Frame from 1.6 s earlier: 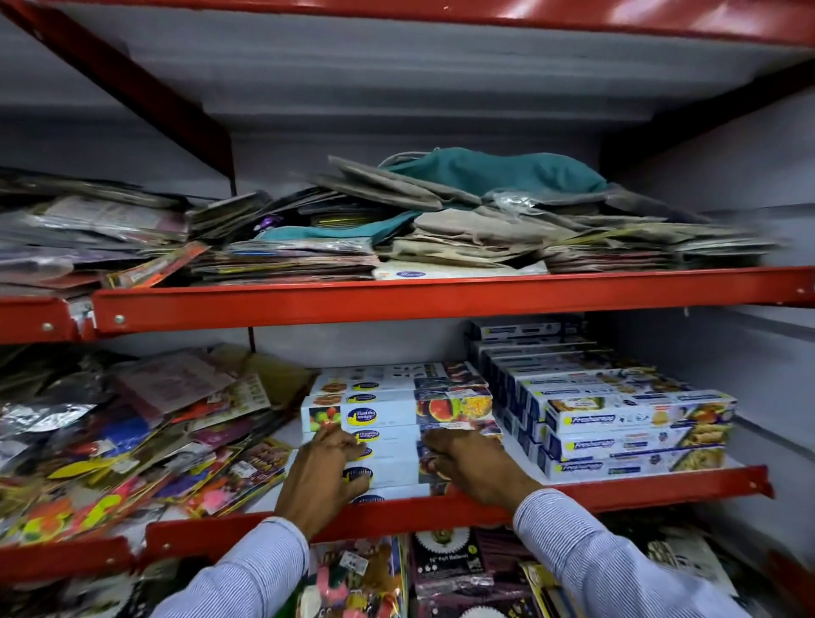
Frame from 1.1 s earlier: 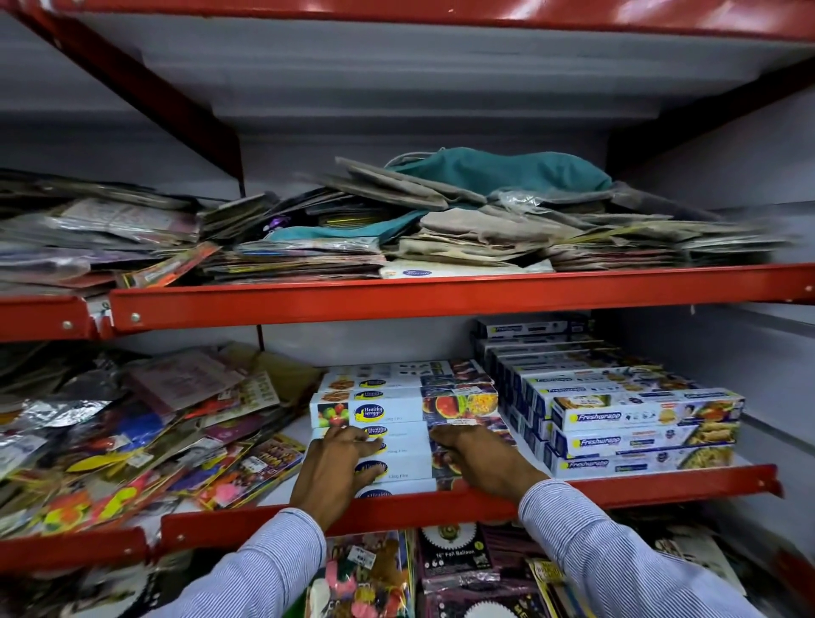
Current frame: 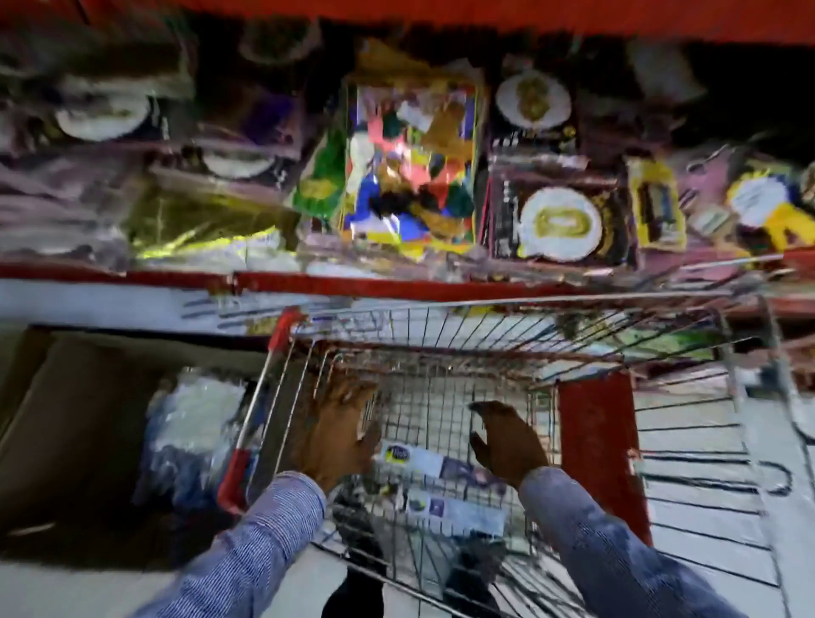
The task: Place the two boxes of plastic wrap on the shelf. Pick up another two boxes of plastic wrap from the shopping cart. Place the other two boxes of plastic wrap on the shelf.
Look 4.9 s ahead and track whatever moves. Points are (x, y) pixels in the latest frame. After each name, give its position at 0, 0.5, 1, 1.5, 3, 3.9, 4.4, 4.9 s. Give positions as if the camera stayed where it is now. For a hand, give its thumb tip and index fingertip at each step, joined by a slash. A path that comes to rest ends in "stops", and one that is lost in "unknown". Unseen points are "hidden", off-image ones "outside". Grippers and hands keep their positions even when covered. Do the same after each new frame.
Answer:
light blue plastic wrap box: (437, 465) (424, 457) (442, 412) (466, 263) outside outside stops
light blue plastic wrap box with purple label: (436, 508) (436, 508) (441, 506) (461, 414) outside outside outside outside
left hand: (378, 431)/(374, 396) (394, 485)/(392, 487) (402, 492)/(410, 480) (422, 441)/(428, 382) outside outside outside outside
right hand: (471, 436)/(471, 403) (435, 472)/(431, 449) (454, 432)/(457, 406) (499, 294)/(487, 244) outside outside outside outside

